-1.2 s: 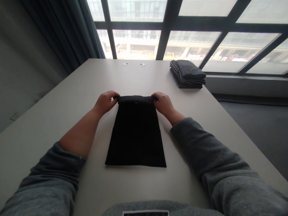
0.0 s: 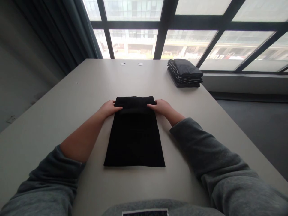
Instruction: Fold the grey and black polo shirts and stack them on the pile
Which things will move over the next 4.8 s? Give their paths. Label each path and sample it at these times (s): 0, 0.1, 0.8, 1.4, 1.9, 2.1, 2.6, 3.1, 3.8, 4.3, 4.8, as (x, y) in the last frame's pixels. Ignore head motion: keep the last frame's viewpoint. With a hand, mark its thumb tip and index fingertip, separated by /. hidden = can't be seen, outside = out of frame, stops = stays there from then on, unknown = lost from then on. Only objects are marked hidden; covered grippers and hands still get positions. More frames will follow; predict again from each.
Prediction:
black polo shirt: (135, 131) (135, 131) (135, 127) (135, 144) (135, 147) (139, 148) (136, 145) (135, 148) (137, 148) (141, 152) (142, 150)
left hand: (124, 109)/(119, 105) (124, 110)/(122, 106) (122, 107)/(121, 100) (111, 144)/(110, 145) (106, 163)/(115, 165) (132, 152)/(136, 140) (128, 162)/(131, 144) (121, 170)/(124, 150) (109, 158)/(116, 149) (118, 134)/(119, 130) (140, 150)/(143, 136)
right hand: (148, 106)/(153, 107) (147, 107)/(149, 105) (149, 106)/(149, 96) (160, 139)/(158, 143) (167, 148)/(154, 153) (152, 141)/(143, 131) (146, 149)/(153, 130) (152, 162)/(152, 139) (165, 155)/(155, 145) (162, 131)/(160, 126) (146, 152)/(143, 136)

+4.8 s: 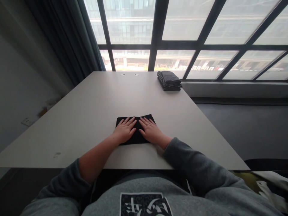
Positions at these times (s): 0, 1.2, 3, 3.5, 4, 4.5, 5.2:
black polo shirt: (137, 130) (135, 131) (149, 99) (159, 87) (166, 79) (170, 74) (170, 74)
left hand: (135, 129)/(137, 121) (121, 124)/(121, 117) (117, 122)/(117, 125) (115, 121)/(116, 125) (116, 122)/(115, 125) (128, 127)/(130, 122) (133, 119)/(134, 112)
right hand: (139, 130)/(137, 121) (150, 122)/(147, 115) (151, 89)/(147, 88) unknown

